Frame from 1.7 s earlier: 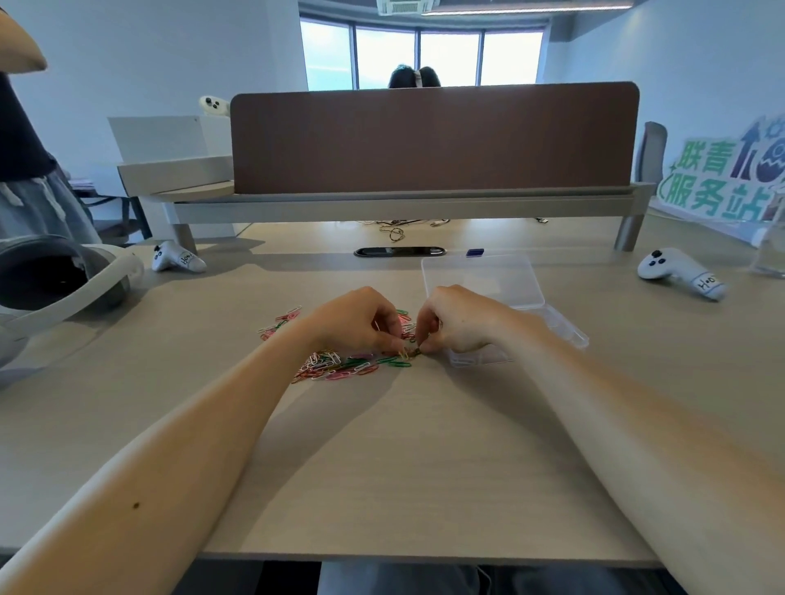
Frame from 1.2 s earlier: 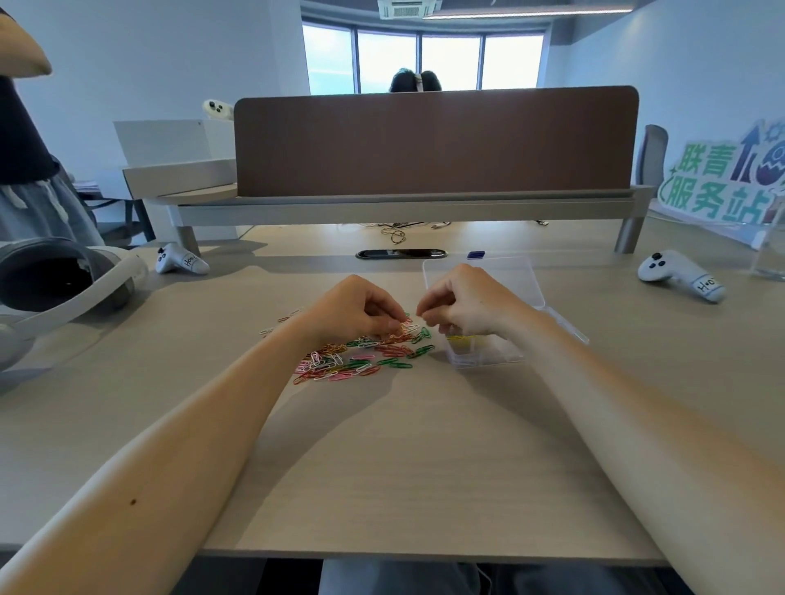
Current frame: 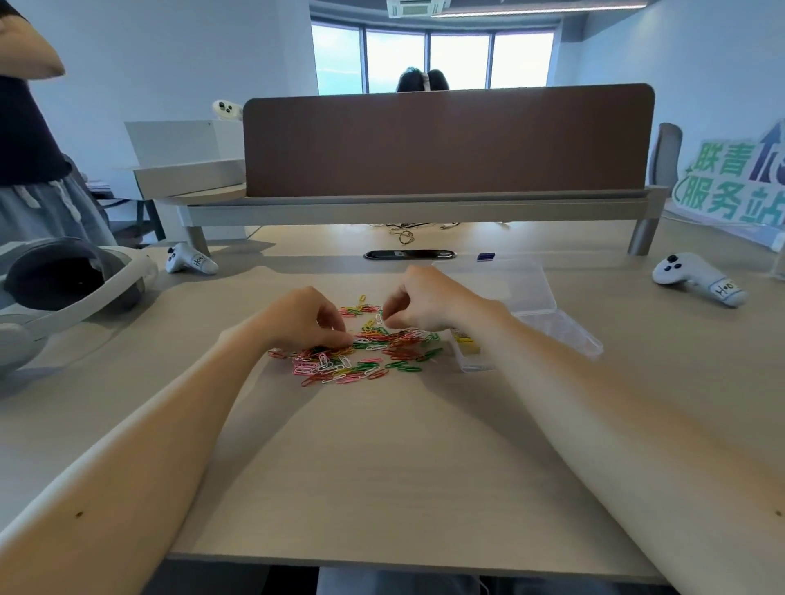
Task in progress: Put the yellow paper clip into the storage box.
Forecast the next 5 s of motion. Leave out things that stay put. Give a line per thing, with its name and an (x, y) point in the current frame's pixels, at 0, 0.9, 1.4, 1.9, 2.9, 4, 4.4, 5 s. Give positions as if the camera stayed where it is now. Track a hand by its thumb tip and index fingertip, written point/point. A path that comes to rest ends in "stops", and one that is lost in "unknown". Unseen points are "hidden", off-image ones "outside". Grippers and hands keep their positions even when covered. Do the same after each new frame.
yellow paper clip: (370, 325) (360, 328) (365, 328) (353, 319) (388, 314) (398, 314) stops
left hand: (351, 338)/(346, 334) (331, 321)/(335, 318) (335, 324)/(341, 317) (343, 325)/(349, 315) (344, 297)/(347, 293) (366, 298)/(354, 301) (362, 303)/(356, 302) (354, 297)/(345, 302)
right hand: (385, 323)/(379, 318) (362, 327)/(358, 326) (371, 327)/(363, 318) (358, 323)/(354, 314) (395, 309)/(395, 308) (404, 309)/(403, 309) stops

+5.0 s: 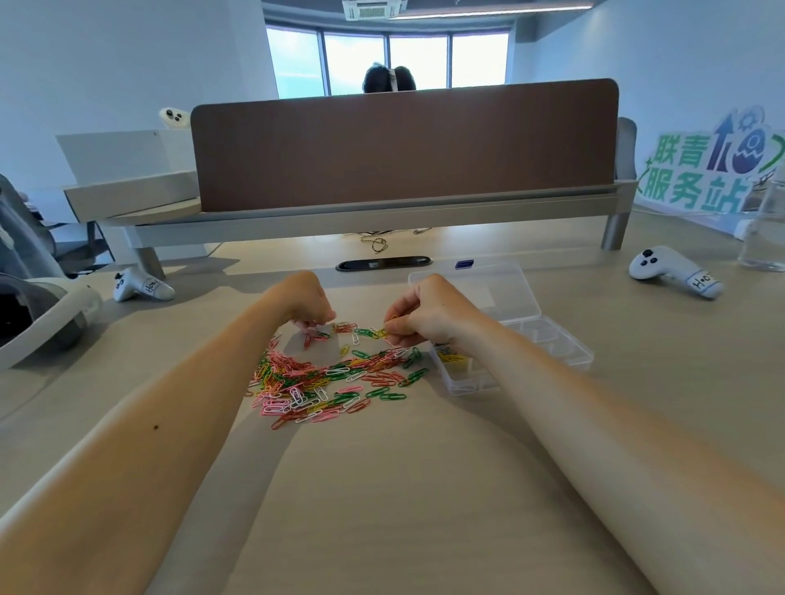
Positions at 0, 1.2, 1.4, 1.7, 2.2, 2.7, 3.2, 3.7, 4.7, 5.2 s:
yellow paper clip: (381, 334) (440, 328) (466, 340) (467, 349) hidden hidden hidden hidden hidden hidden
yellow paper clip: (326, 321) (403, 320) (450, 339) (463, 351) hidden hidden hidden hidden hidden hidden
left hand: (328, 316)/(319, 321) (399, 313)/(399, 321) (447, 330)/(447, 335) (459, 347)/(463, 338) (456, 339)/(454, 329) (348, 341)/(338, 344) (331, 346)/(331, 351) (340, 347)/(347, 338) (341, 350)/(345, 349) (342, 352)/(345, 352)
right hand: (389, 327)/(388, 325) (450, 324)/(447, 322) (476, 336)/(473, 335) (477, 346)/(469, 338) (467, 325)/(461, 323) (383, 335)/(381, 331) (351, 361)/(350, 354) (362, 349)/(353, 342) (373, 369)/(370, 365) (364, 362)/(365, 354)

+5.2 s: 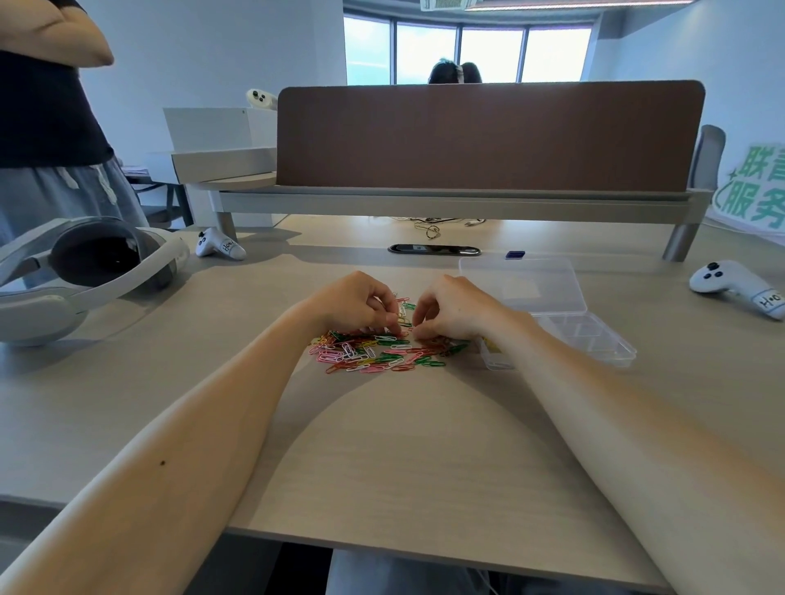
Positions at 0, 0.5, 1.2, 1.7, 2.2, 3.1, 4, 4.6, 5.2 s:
yellow paper clip: hidden hidden hidden hidden (386, 327) (385, 323) (384, 303) (493, 323) hidden
yellow paper clip: hidden hidden hidden hidden hidden (404, 322) (393, 325) (514, 318) hidden
left hand: (391, 319)/(394, 319) (386, 314)/(389, 313) (385, 310)/(388, 310) (380, 314)/(395, 309) (388, 322)/(394, 322) (383, 315)/(383, 315) (373, 305)/(380, 302) (483, 321)/(493, 318) (485, 312)/(492, 304)
right hand: (410, 330)/(411, 324) (420, 338)/(427, 328) (427, 320)/(426, 318) (420, 335)/(423, 329) (424, 334)/(427, 333) (406, 317)/(403, 317) (400, 328)/(394, 328) (520, 315)/(521, 318) (503, 314)/(513, 313)

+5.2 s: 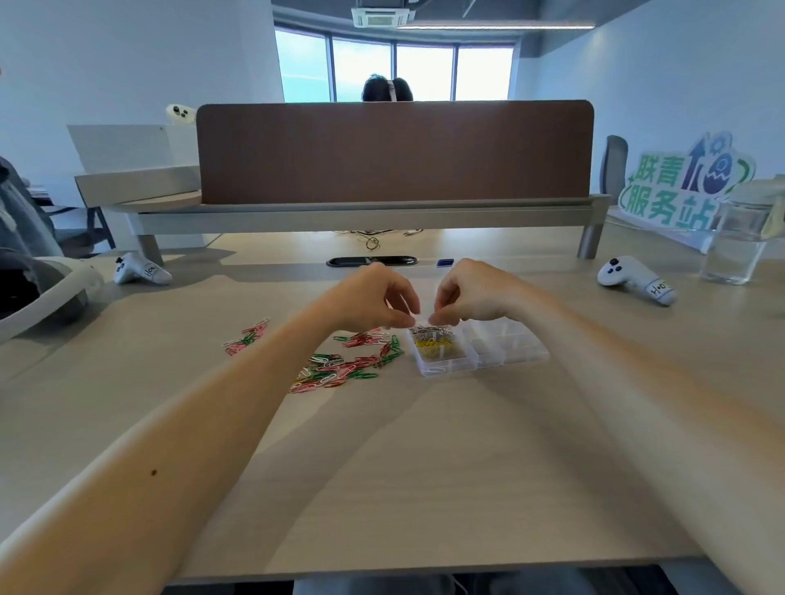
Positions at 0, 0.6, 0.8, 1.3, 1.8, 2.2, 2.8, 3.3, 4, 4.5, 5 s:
yellow paper clip: hidden hidden hidden (306, 346) (316, 343) (321, 340) (320, 337) stops
left hand: (412, 321)/(418, 313) (297, 353)/(297, 348) (293, 349)/(295, 348) (290, 339)/(296, 338) (296, 331)/(310, 321) (313, 339)/(324, 331) (317, 337)/(320, 334) (308, 327)/(311, 317) (295, 348)/(294, 348) (295, 333)/(300, 325) (313, 329)/(319, 321)
right hand: (429, 321)/(437, 319) (303, 359)/(305, 350) (303, 358)/(304, 352) (314, 348)/(314, 349) (324, 344)/(324, 345) (329, 340)/(329, 346) (324, 343)/(325, 335) (333, 333)/(333, 329) (331, 338)/(330, 335) (326, 339)/(324, 330) (332, 337)/(326, 331)

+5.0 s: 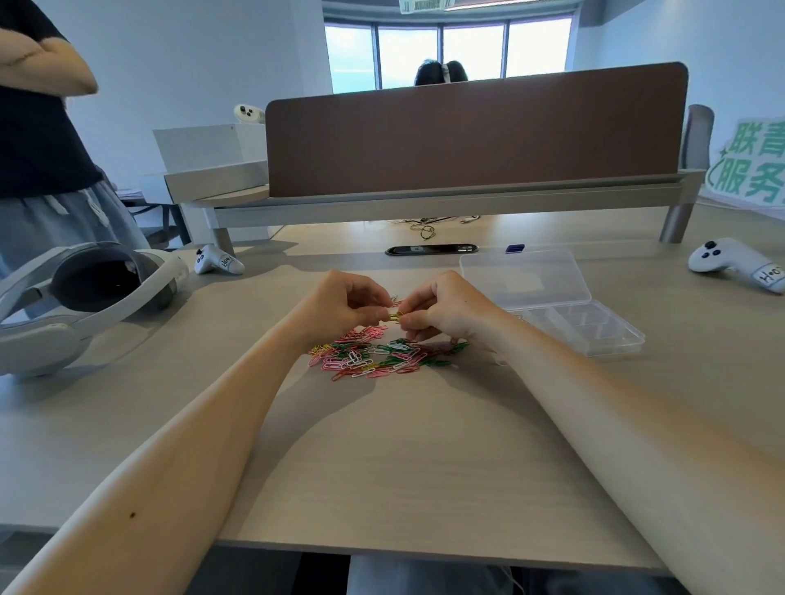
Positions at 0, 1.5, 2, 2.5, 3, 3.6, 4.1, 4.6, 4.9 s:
left hand: (386, 315)/(392, 307) (326, 326)/(330, 322) (313, 348)/(322, 338) (322, 349)/(336, 340) (322, 336)/(327, 331) (331, 355)/(335, 341) (334, 350)/(341, 344) (329, 333)/(332, 336) (318, 320)/(321, 324)
right hand: (404, 324)/(399, 318) (353, 348)/(356, 336) (361, 340)/(362, 338) (331, 343)/(325, 337) (350, 334)/(346, 330) (344, 340)/(343, 337) (346, 342)/(338, 341) (354, 332)/(349, 331) (351, 323)/(344, 322)

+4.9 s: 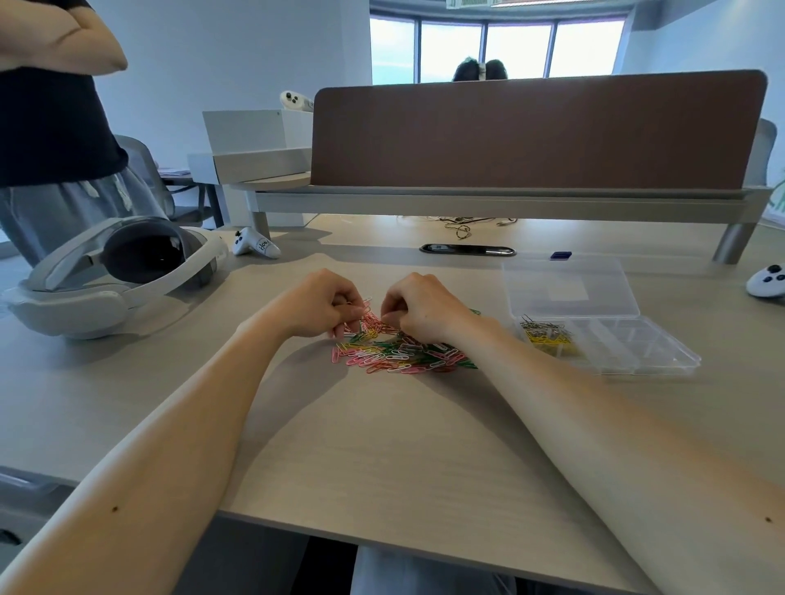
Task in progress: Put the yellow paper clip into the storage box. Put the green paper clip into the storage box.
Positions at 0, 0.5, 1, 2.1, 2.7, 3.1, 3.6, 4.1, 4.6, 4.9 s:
left hand: (355, 311)/(357, 315) (341, 304)/(353, 306) (348, 306)/(357, 313) (540, 297)/(544, 311) (555, 328)/(570, 317) (485, 292)/(496, 286) (363, 322)/(374, 318) (349, 325)/(349, 323) (346, 316)/(351, 310) (354, 317)/(357, 313)
right hand: (387, 317)/(380, 315) (366, 333)/(363, 327) (383, 325)/(379, 322) (563, 323)/(561, 325) (575, 318)/(567, 317) (535, 309)/(528, 309) (397, 317)/(391, 313) (377, 330)/(375, 323) (369, 335)/(367, 327) (371, 333)/(369, 326)

